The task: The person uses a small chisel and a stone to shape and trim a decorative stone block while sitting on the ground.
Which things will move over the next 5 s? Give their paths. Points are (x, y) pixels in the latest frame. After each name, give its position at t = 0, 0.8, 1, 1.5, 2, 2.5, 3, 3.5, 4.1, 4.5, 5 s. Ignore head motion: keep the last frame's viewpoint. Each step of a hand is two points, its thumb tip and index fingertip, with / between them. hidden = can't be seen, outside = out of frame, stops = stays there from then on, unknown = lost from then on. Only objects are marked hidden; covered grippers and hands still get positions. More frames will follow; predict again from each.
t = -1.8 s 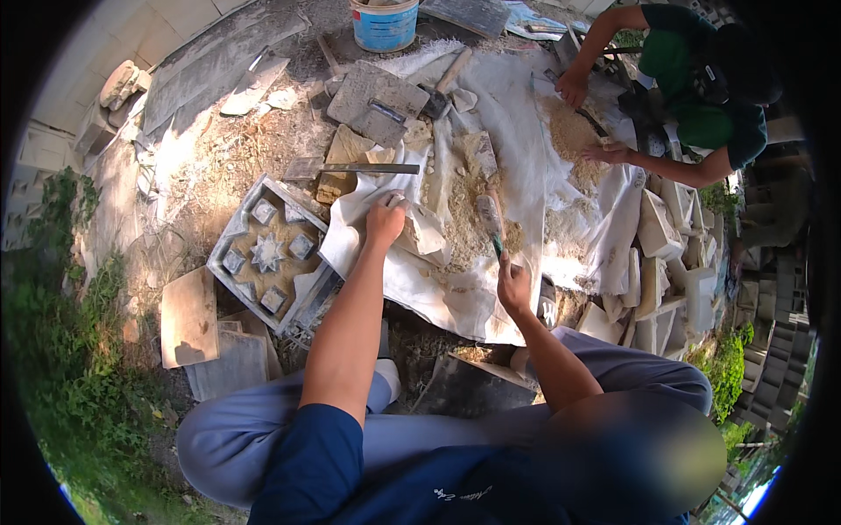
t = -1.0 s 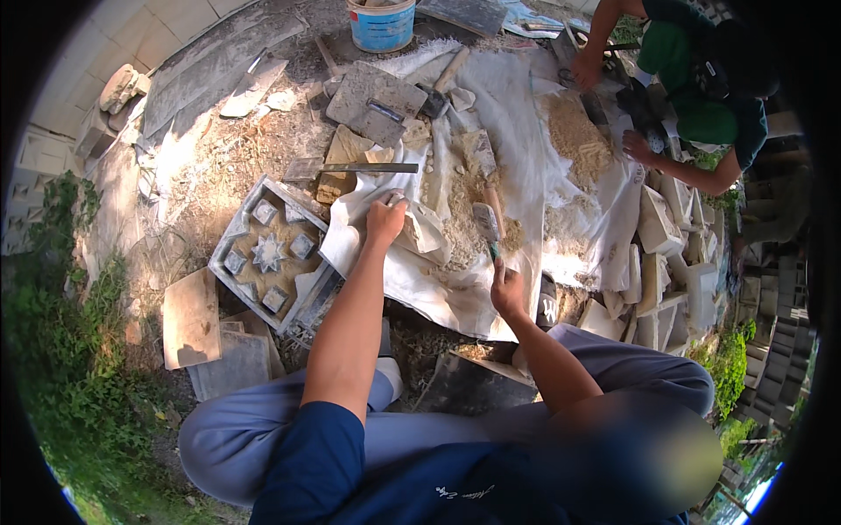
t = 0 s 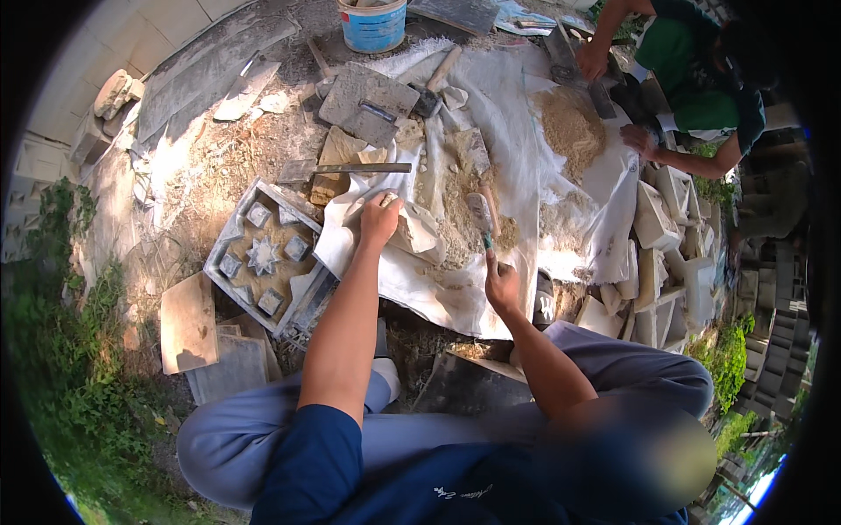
small hammer with green handle: (485, 232) (491, 245) (481, 253) (525, 244) (493, 256) (520, 247) (494, 243) (502, 218) (490, 251) (486, 252) (462, 262)
pale broken stone block: (414, 228) (416, 227) (416, 232) (418, 228) (414, 233) (417, 230) (412, 232) (411, 231) (414, 231) (419, 246) (405, 241)
left hand: (396, 201)/(392, 194) (399, 201)/(394, 198) (399, 200)/(394, 197) (401, 199)/(396, 195) (396, 200)/(392, 197) (397, 200)/(393, 198) (395, 202)/(392, 197) (393, 203)/(390, 196) (399, 208)/(391, 195) (429, 226)/(416, 204) (409, 240)/(386, 217)
right hand: (483, 257)/(489, 284) (494, 263)/(499, 289) (491, 266)/(501, 292) (522, 262)/(518, 291) (500, 272)/(499, 301) (511, 269)/(506, 298) (504, 255)/(508, 283) (505, 237)/(504, 269) (497, 263)/(495, 291) (493, 268)/(486, 296) (469, 282)/(466, 310)

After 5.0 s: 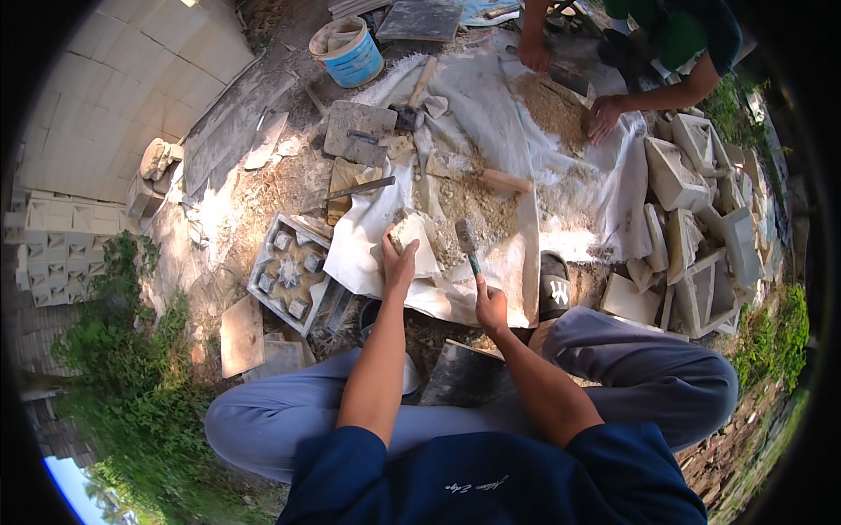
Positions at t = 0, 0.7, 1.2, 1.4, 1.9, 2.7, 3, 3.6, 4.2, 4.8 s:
small hammer with green handle: (472, 256) (441, 235) (464, 232) (485, 225) (479, 230) (458, 228) (479, 216) (490, 214) (493, 208) (489, 229)
pale broken stone block: (414, 244) (391, 242) (400, 240) (400, 234) (413, 229) (402, 240) (391, 232) (391, 225) (390, 224) (400, 226)
left hand: (416, 242)/(395, 225) (390, 242)/(360, 234) (400, 239)/(371, 228) (404, 234)/(376, 220) (411, 225)/(387, 210) (399, 237)/(373, 226) (394, 230)/(369, 217) (394, 227)/(372, 203) (394, 223)/(377, 194) (407, 239)/(391, 215)
right hand: (479, 274)/(483, 303) (449, 252)/(460, 275) (469, 246)/(481, 266) (489, 241)/(495, 268) (486, 246)/(492, 275) (469, 237)/(492, 254) (491, 231)/(510, 252) (496, 234)/(505, 251) (500, 229)/(513, 252) (496, 245)/(512, 260)

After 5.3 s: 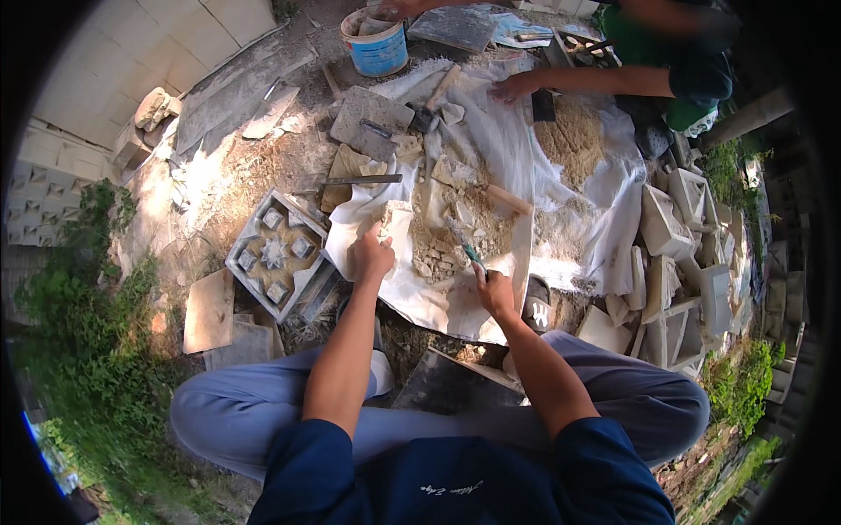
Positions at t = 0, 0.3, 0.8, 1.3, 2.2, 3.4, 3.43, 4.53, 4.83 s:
small hammer with green handle: (468, 248) (470, 242) (461, 248) (456, 249) (409, 252) (423, 237) (426, 237) (431, 237) (438, 234)
wooden-handled scraper: (482, 185) (482, 185) (482, 185) (482, 185) (482, 188) (474, 238) stops
left hand: (389, 241)/(382, 227) (384, 244)/(376, 225) (404, 244)/(398, 243) (450, 245)/(445, 252) (420, 266)/(414, 259) (430, 250)/(421, 257) (430, 251)/(420, 257) (437, 248)/(429, 253) (436, 242)/(429, 250)
right hand: (476, 264)/(487, 285) (475, 262)/(482, 276) (469, 268)/(474, 293) (469, 272)/(469, 295) (494, 215)/(496, 196) (480, 263)/(484, 243) stops

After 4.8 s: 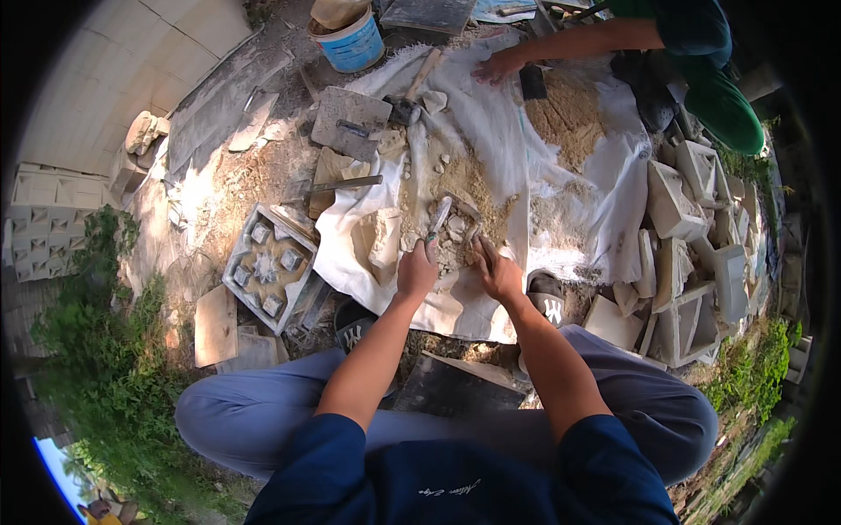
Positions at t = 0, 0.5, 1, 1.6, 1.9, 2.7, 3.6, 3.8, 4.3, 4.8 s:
small hammer with green handle: (434, 231) (441, 236) (441, 232) (441, 241) stops
left hand: (432, 240)/(427, 248) (447, 248)/(441, 256) (439, 248)/(432, 253) (440, 248)/(432, 252) (446, 254)/(437, 259) (441, 247)/(431, 253) stops

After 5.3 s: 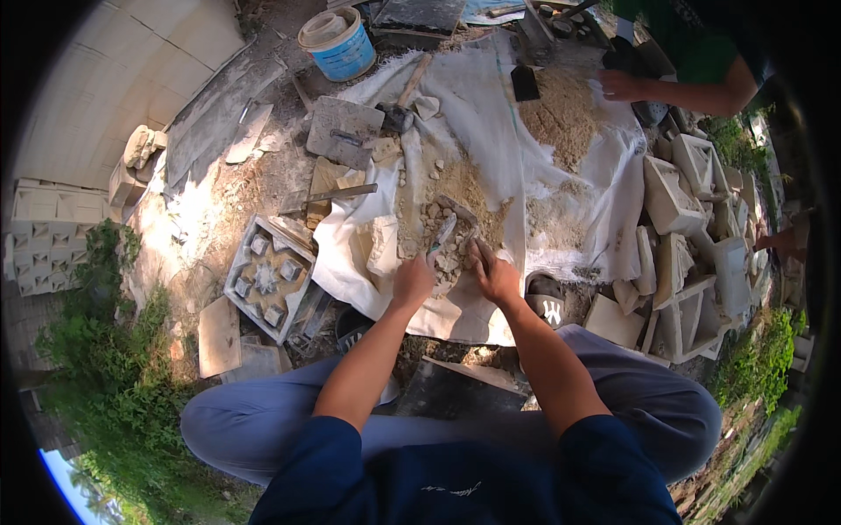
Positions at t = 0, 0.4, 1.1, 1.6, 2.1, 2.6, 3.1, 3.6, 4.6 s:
small hammer with green handle: (438, 244) (419, 243) (423, 242) (418, 244) (422, 223) (421, 234) (415, 220) (428, 236) (430, 246)
left hand: (431, 256)/(423, 258) (423, 254)/(412, 261) (423, 255)/(416, 263) (420, 258)/(413, 266) (427, 238)/(424, 249) (424, 242)/(419, 251) (423, 232)/(418, 240) (431, 248)/(423, 254) (434, 256)/(421, 260)

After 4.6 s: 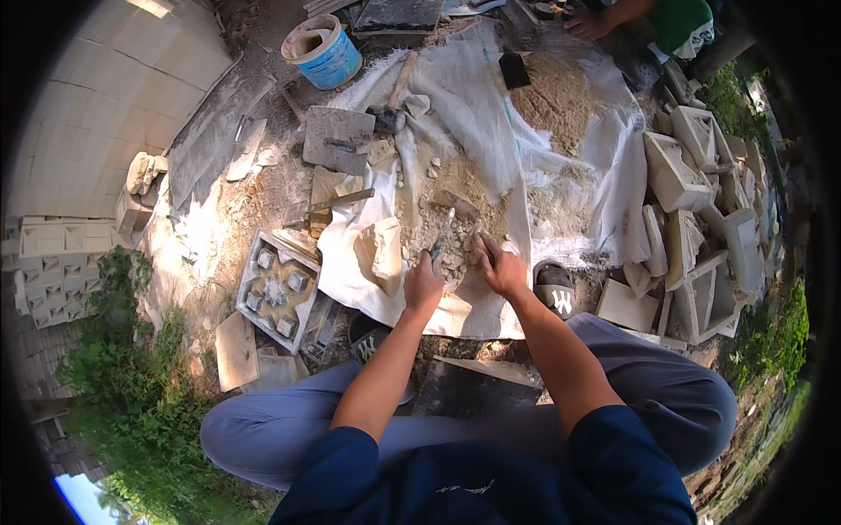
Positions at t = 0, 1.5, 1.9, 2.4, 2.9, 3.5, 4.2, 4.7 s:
small hammer with green handle: (438, 244) (442, 249) (445, 246) (422, 250) (423, 259) (424, 259) (438, 240) (419, 248)
wooden-handled scraper: (476, 228) (471, 228) (473, 228) (519, 238) (492, 192) (470, 243) (482, 238) (470, 238)
left hand: (442, 254)/(430, 259) (442, 259)/(434, 263) (442, 257)/(434, 265) (424, 264)/(419, 270) (426, 278)/(424, 287) (426, 271)/(425, 281) (432, 256)/(424, 262) (426, 258)/(418, 263)
right hand: (480, 252)/(484, 233) (479, 253)/(482, 235) (479, 252)/(484, 235) (509, 258)/(516, 249) (491, 212)/(493, 202) (480, 266)/(483, 246) stops

